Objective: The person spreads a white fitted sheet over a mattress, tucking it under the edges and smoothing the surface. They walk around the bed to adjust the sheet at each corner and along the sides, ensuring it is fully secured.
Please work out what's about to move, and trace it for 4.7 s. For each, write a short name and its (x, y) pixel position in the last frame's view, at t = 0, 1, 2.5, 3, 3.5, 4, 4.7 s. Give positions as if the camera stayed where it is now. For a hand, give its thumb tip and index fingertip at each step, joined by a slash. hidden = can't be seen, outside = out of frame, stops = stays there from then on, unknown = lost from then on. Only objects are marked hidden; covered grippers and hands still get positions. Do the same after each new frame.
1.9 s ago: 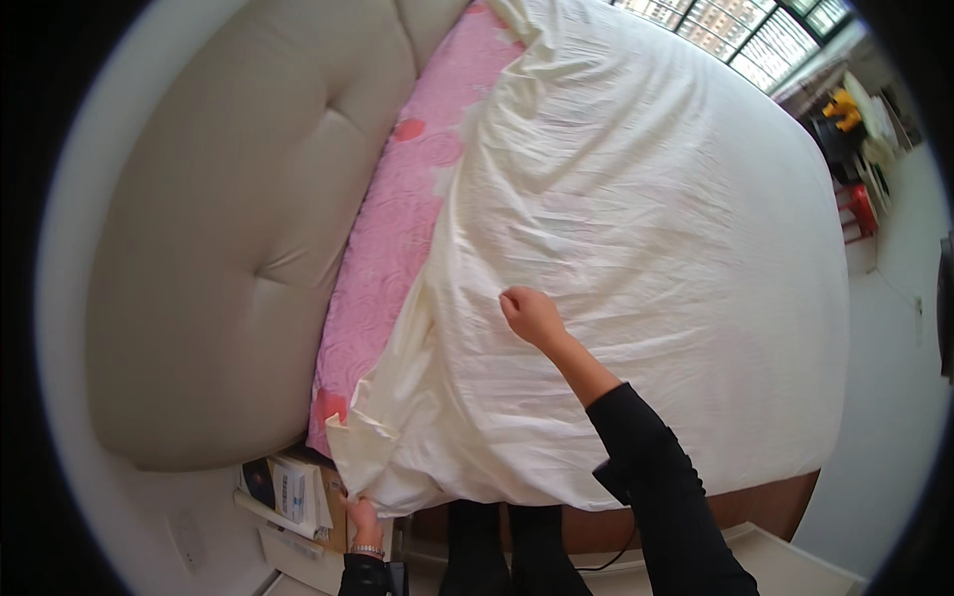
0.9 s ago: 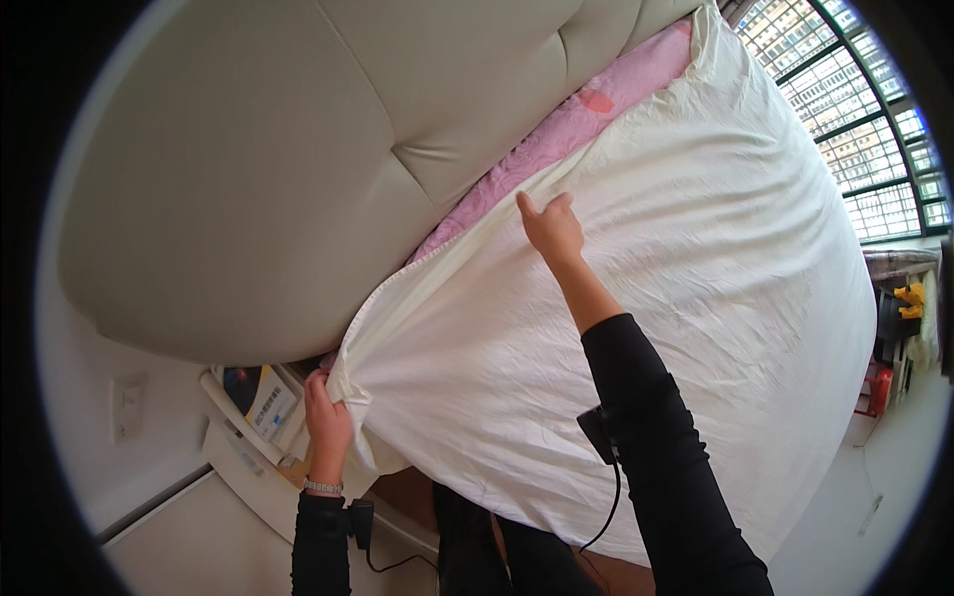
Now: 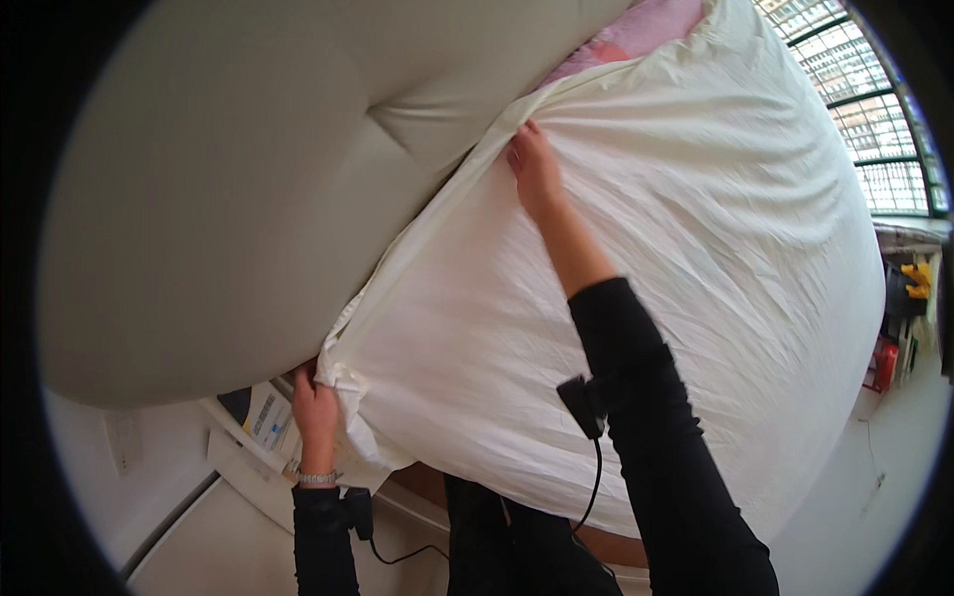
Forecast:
white fitted sheet: (663, 276) (679, 342) (698, 327) (697, 278) (695, 242) (672, 210) (623, 310)
left hand: (321, 370)/(313, 358) (506, 403)/(531, 366) (345, 336)/(320, 293) (344, 401)/(317, 362) (337, 435)/(323, 398) (342, 399)/(334, 377) (326, 402)/(323, 388)
right hand: (529, 137)/(534, 124) (388, 445)/(390, 408) (436, 505)/(426, 488) (626, 266)/(625, 269) (503, 136)/(533, 155) (519, 117)/(517, 139) (397, 489)/(396, 450)

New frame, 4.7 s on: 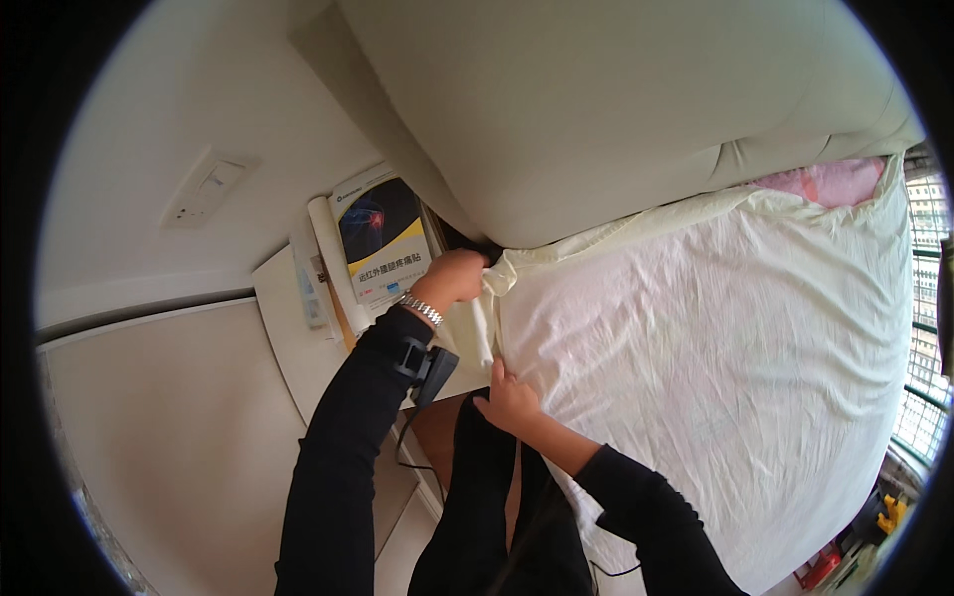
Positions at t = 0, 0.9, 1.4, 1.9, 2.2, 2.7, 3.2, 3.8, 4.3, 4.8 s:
white fitted sheet: (745, 358) (710, 363) (714, 366) (740, 357) (741, 359) (719, 369) (730, 364) (748, 385) (758, 364) (788, 333)
left hand: (473, 287)/(476, 274) (474, 217)/(473, 217) (478, 215)/(475, 206) (511, 281)/(502, 269) (491, 264)/(499, 256) (484, 278)/(485, 266) (505, 275)/(509, 255) (511, 328)/(531, 317) (488, 257)/(489, 245) (545, 319)/(550, 285)
right hand: (479, 397)/(499, 364) (489, 312)/(494, 310) (480, 327)/(486, 327) (660, 208)/(645, 227) (668, 206)/(653, 202) (610, 355)/(641, 342) (659, 325)/(678, 313) (680, 272)/(694, 296) (697, 219)/(687, 218) (660, 263)/(657, 221)

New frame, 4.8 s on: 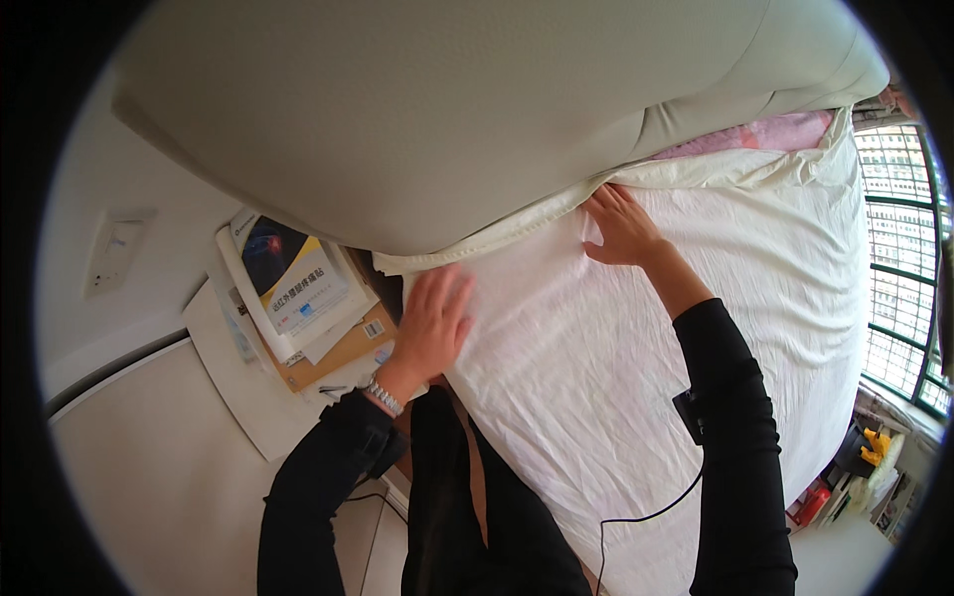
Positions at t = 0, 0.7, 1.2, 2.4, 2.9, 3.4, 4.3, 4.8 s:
white fitted sheet: (738, 305) (701, 348) (704, 361) (696, 354) (707, 342) (716, 342) (725, 295) (726, 297)
pink floral mattress pad: (753, 136) (747, 141) (729, 167) (727, 160) (748, 137) (739, 167) hidden hidden
left hand: (469, 320)/(467, 284) (469, 351)/(444, 304) (503, 362)/(523, 281) (473, 279)/(476, 258) (523, 379)/(541, 318) (533, 380)/(548, 335) (538, 394)/(551, 357) (444, 329)/(454, 297)
right hand: (588, 240)/(581, 196) (616, 262)/(585, 234) (645, 324)/(617, 292) (622, 274)/(613, 269) (655, 175)/(667, 173) (743, 204)/(737, 203) (744, 134)/(737, 125) (746, 189)/(733, 180)

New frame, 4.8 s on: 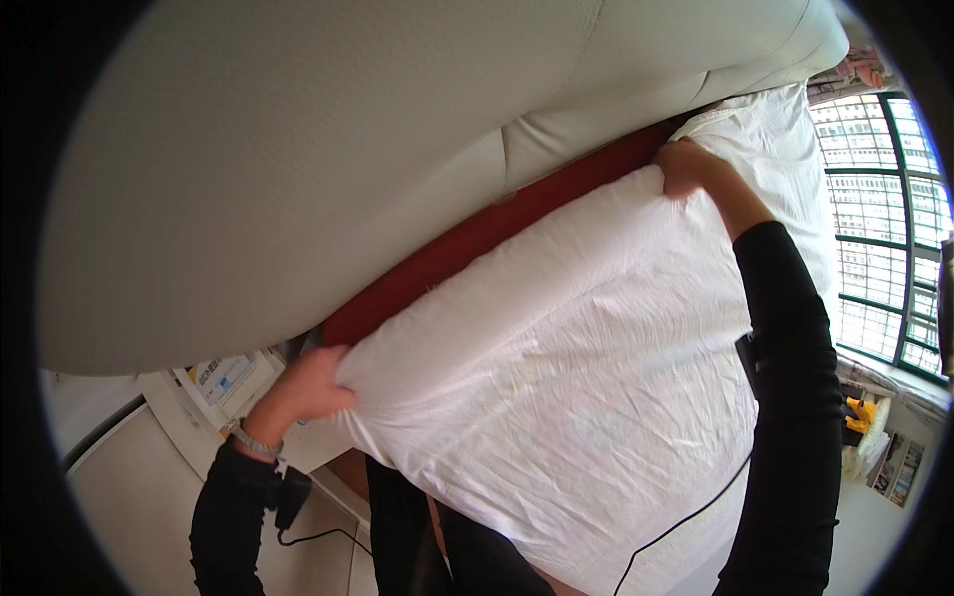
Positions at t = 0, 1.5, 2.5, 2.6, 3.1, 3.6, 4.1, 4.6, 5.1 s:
white fitted sheet: (656, 328) (598, 381) (583, 396) (585, 398) (629, 447) (664, 457) (659, 436) (674, 518) (669, 534)
left hand: (346, 394)/(356, 357) (311, 335)/(309, 313) (307, 301)/(299, 287) (302, 298)/(296, 289) (420, 344)/(456, 321) (478, 306)/(507, 286) (328, 277)/(331, 230) (543, 518)/(568, 505) (596, 548)/(614, 541)
right hand: (683, 190)/(668, 180) (417, 493)/(409, 469) (453, 529)/(451, 521) (456, 533)/(454, 526) (429, 458)/(473, 440) (593, 488)/(619, 490) (476, 514)/(502, 500) (607, 543)/(623, 540) (617, 560)/(634, 555)

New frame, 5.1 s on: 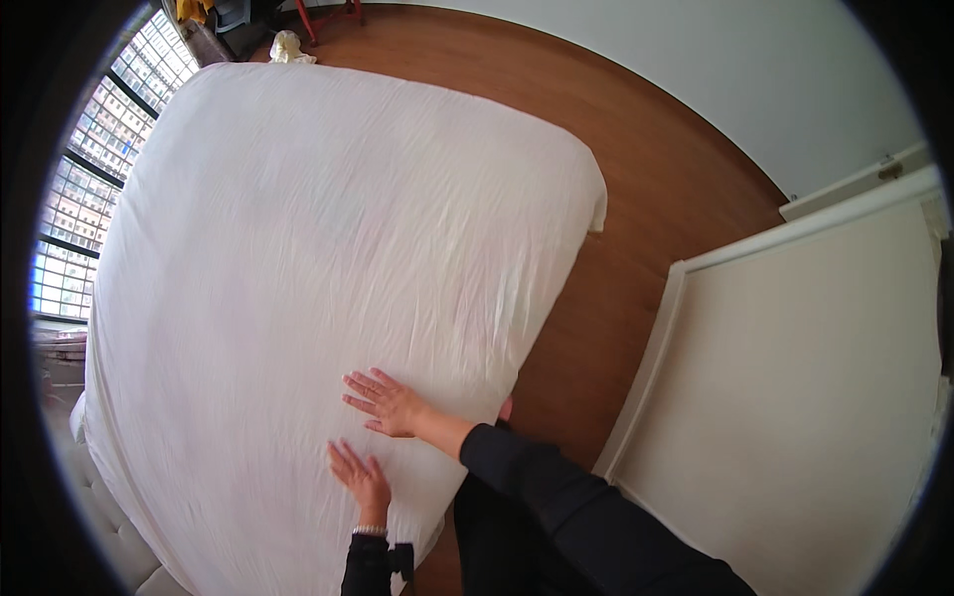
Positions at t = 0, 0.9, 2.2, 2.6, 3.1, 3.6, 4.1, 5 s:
white fitted sheet: (320, 276) (360, 151) (395, 239) (407, 213) (423, 203) (420, 206) (414, 203) (402, 214)
left hand: (371, 460)/(340, 444) (550, 184)/(535, 174) (522, 145)/(528, 146) (549, 98)/(534, 102) (548, 85)/(532, 90) (548, 83)/(533, 86) (546, 75)/(530, 81) (568, 162)/(557, 165)
right hand: (365, 426)/(342, 394) (604, 219)/(604, 225) (486, 121)/(489, 134) (466, 119)/(477, 135) (478, 94)/(488, 109) (484, 103)/(494, 116) (495, 95)/(505, 107) (548, 143)/(547, 155)

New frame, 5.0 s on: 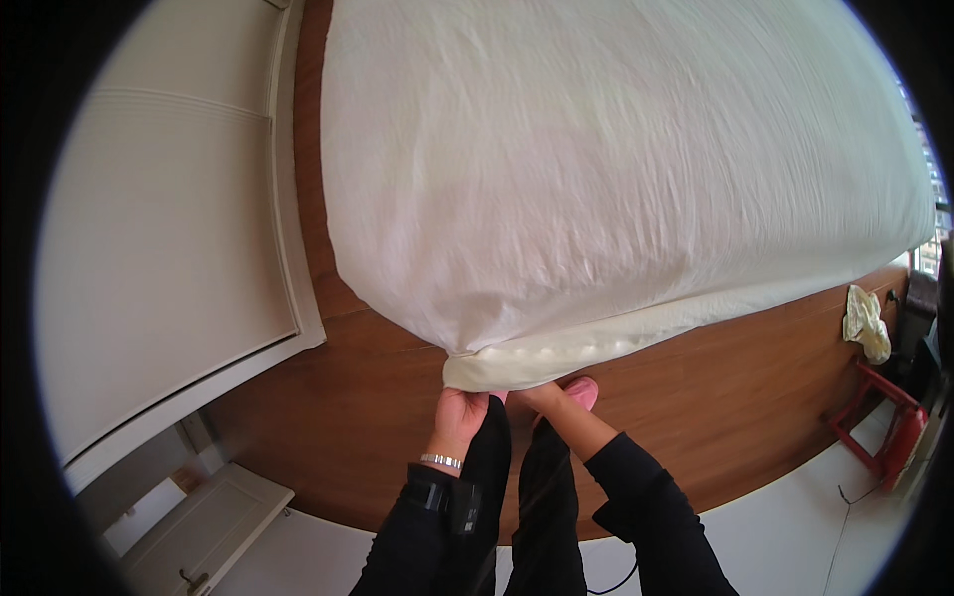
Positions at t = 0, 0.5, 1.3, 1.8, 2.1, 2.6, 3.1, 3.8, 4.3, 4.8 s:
white fitted sheet: (596, 156) (565, 148) (564, 162) (595, 176) (616, 136) (741, 50) (783, 64) (879, 116) (877, 112) (866, 99)
left hand: (459, 366)/(472, 355) (412, 350)/(435, 331) (408, 350)/(428, 332) (377, 359)/(396, 341) (401, 382)/(407, 388) (544, 219)/(527, 173) (602, 238)/(597, 180) (884, 216)/(886, 190) (885, 226)/(886, 197) (908, 211)/(907, 190)
right hand: (490, 371)/(483, 356) (500, 350)/(497, 338) (603, 308)/(578, 296) (685, 318)/(667, 303) (661, 319)/(649, 312) (744, 226)/(766, 214) (862, 235)/(872, 243) (912, 231)/(913, 240) (902, 245)/(887, 244) (883, 250)/(879, 256)

